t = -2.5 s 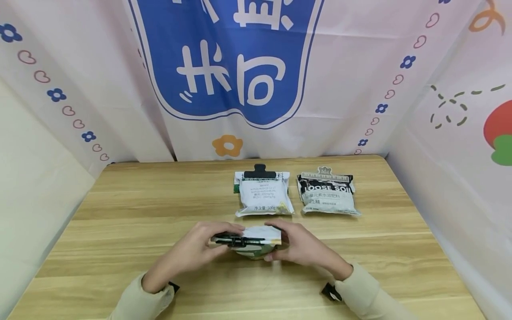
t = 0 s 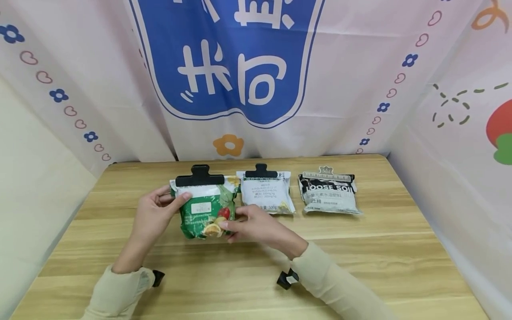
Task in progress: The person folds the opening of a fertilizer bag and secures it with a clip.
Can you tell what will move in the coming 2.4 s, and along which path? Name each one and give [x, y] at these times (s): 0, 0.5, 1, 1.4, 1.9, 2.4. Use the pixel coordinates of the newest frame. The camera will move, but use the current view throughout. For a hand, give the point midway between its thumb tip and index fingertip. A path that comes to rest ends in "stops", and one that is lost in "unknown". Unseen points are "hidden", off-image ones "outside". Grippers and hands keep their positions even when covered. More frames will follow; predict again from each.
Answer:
green fertilizer bag with black clip: [206, 207] [199, 201] [197, 199] [197, 197] [198, 196] hidden
right hand: [215, 225] [205, 215] [198, 209] [197, 205] [198, 201] unknown

